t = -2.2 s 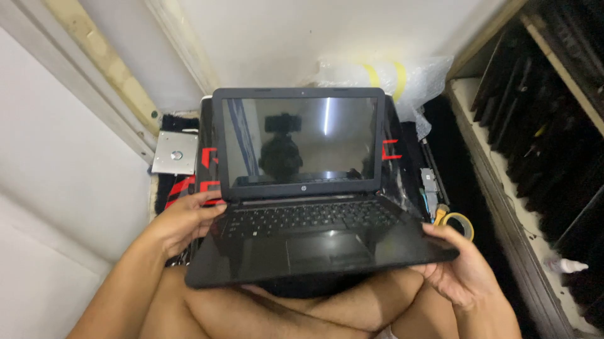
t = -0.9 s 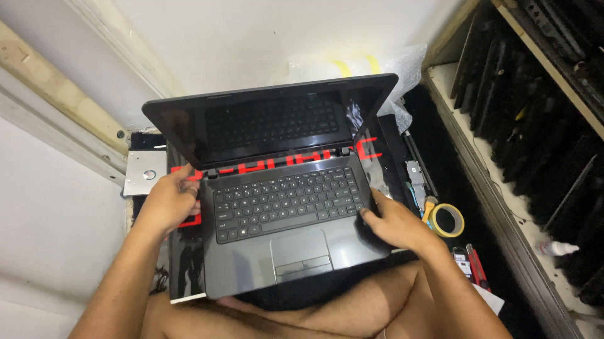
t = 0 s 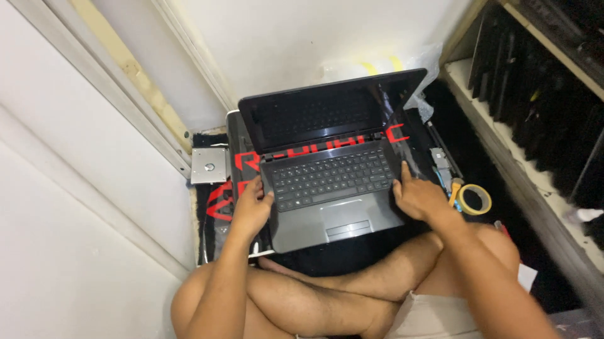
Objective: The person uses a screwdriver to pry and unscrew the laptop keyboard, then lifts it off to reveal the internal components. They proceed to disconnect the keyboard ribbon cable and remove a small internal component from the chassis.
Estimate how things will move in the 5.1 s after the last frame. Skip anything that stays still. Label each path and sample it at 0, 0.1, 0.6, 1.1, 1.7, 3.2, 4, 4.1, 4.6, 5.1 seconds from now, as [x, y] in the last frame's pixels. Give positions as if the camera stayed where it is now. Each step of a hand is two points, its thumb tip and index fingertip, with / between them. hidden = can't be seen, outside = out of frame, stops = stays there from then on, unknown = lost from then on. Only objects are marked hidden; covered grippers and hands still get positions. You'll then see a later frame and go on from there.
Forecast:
red and black screwdriver: hidden hidden [450, 197] [456, 182] [463, 163] [420, 136] [413, 142] [412, 142] [410, 125] [410, 129]
left hand: [273, 192]/[261, 178] [279, 190]/[264, 177] [300, 193]/[291, 174] [339, 165]/[339, 155] [353, 165]/[343, 152] [352, 160]/[352, 148] stops
right hand: [396, 182]/[406, 166] [401, 182]/[407, 167] [497, 197]/[493, 194] [436, 187]/[439, 191] [477, 173]/[470, 168] [402, 145]/[419, 134] [394, 147]/[411, 139] [393, 147]/[410, 140] [394, 134]/[407, 128] [391, 137]/[400, 131]

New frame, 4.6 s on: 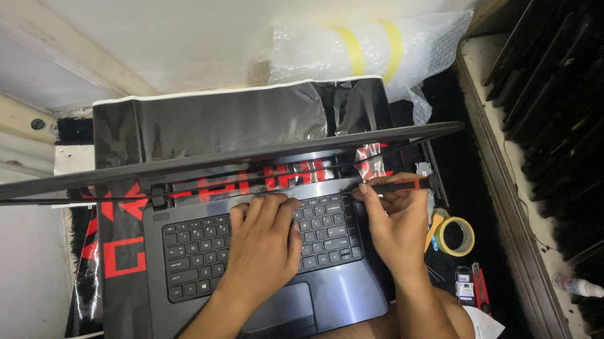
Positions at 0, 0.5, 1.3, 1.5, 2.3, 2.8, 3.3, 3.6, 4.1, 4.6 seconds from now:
red and black screwdriver: [393, 186] [391, 193] [390, 173] [388, 170] [393, 187] [390, 200] [387, 193] [384, 177] [387, 171] [357, 205]
left hand: [296, 227]/[298, 205] [296, 227]/[298, 205] [293, 227]/[298, 204] [292, 227]/[298, 205] [292, 226]/[297, 205] [292, 227]/[297, 204] [292, 226]/[296, 205] [290, 226]/[296, 206] [278, 227]/[280, 208] [274, 222]/[279, 206]
right hand: [365, 190]/[387, 183] [360, 194]/[375, 186] [366, 174]/[383, 171] [367, 170]/[383, 169] [371, 186]/[389, 182] [364, 197]/[386, 195] [360, 194]/[379, 185] [362, 174]/[378, 169] [368, 168]/[381, 163] [329, 203]/[350, 198]

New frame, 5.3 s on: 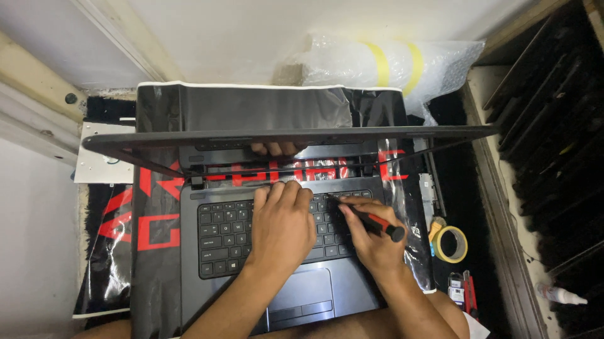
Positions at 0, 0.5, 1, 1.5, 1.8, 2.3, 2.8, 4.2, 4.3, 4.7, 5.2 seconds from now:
red and black screwdriver: [368, 218] [379, 177] [370, 198] [350, 203] [348, 211] [347, 187] [349, 194] [307, 196] [310, 185] [312, 190] [281, 212]
left hand: [305, 211]/[310, 197] [302, 206]/[307, 197] [291, 211]/[294, 198] [276, 208]/[281, 201] [274, 205]/[280, 202] [274, 200]/[280, 200] [269, 200]/[278, 201] [247, 204]/[247, 202] [245, 200]/[247, 200] [245, 205]/[244, 204] [189, 216]/[200, 210]
right hand: [337, 207]/[354, 208] [357, 176]/[372, 172] [350, 196]/[366, 190] [324, 202]/[339, 198] [319, 207]/[333, 207] [323, 190]/[336, 184] [330, 192]/[343, 187] [270, 198]/[286, 196] [280, 190]/[294, 183] [290, 190]/[304, 184] [249, 211]/[266, 206]

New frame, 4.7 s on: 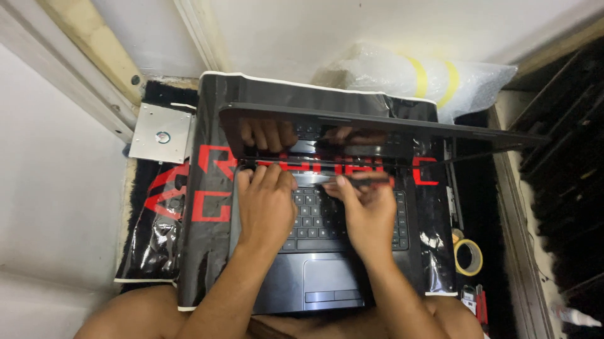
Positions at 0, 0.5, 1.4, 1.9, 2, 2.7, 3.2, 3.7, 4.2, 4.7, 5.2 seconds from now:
red and black screwdriver: [359, 182] [331, 197] [314, 185] [344, 185] [363, 197] [321, 185] [318, 183] [327, 192] [371, 206] [422, 215] [426, 242]
left hand: [290, 191]/[292, 189] [243, 194]/[254, 190] [254, 187]/[251, 187] [250, 184]/[251, 188] [249, 184]/[250, 188] [243, 183]/[250, 191] [255, 182]/[270, 189] [251, 184]/[268, 185] [268, 194]/[275, 186] [267, 216]/[263, 199] [259, 227]/[259, 192]
right hand: [338, 180]/[351, 176] [302, 194]/[318, 191] [287, 184]/[302, 181] [317, 177]/[326, 174] [349, 192]/[340, 183] [335, 191]/[327, 185] [333, 191]/[327, 185] [339, 198]/[329, 190] [377, 209]/[359, 195] [422, 211]/[403, 186] [407, 232]/[415, 212]

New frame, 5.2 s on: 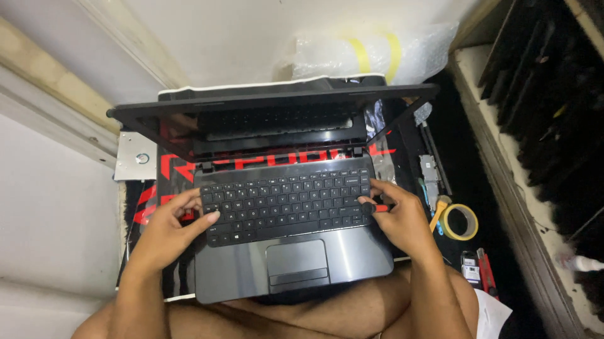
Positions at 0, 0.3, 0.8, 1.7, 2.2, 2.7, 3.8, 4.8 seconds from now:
red and black screwdriver: [380, 207] [383, 207] [383, 211] [407, 227] [411, 231] [410, 235] [404, 236] [326, 183]
laptop keyboard with ribbon cable: [288, 205] [285, 205] [288, 207] [292, 230] [296, 236] [295, 245] [294, 250] [296, 245]
left hand: [216, 220]/[212, 189] [210, 215]/[209, 199] [210, 218]/[207, 195] [204, 254]/[206, 246] [202, 262]/[206, 256] [200, 263]/[206, 261] [202, 279]/[223, 261] [198, 278]/[222, 258]
right hand: [361, 201]/[365, 180] [363, 200]/[365, 181] [365, 203]/[371, 184] [373, 217]/[377, 213] [377, 225]/[378, 218] [384, 227]/[379, 228] [380, 228]/[368, 220] [315, 202]/[326, 206]

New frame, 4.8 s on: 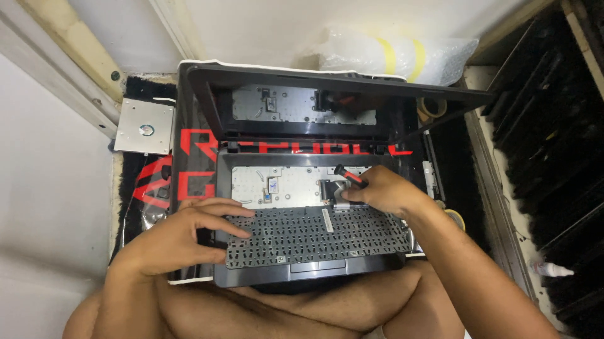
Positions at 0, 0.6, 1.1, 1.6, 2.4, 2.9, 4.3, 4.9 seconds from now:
red and black screwdriver: [353, 178] [360, 181] [345, 229] [341, 237] [344, 204] [350, 206] [404, 266] [414, 289]
laptop keyboard with ribbon cable: [316, 236] [312, 234] [305, 237] [294, 236] [281, 240] [280, 239] [302, 255] [311, 245]
left hand: [223, 261]/[250, 242] [222, 259]/[248, 240] [193, 249]/[233, 238] [337, 193]/[321, 191] [312, 185]/[303, 194] [312, 183]/[303, 191] [347, 272]/[327, 236] [304, 294]/[308, 276]
right hand: [341, 195]/[350, 201] [343, 195]/[354, 203] [351, 229]/[336, 204] [362, 235]/[336, 198] [354, 182]/[325, 190] [349, 182]/[333, 194] [377, 262]/[372, 265] [378, 288]/[369, 273]

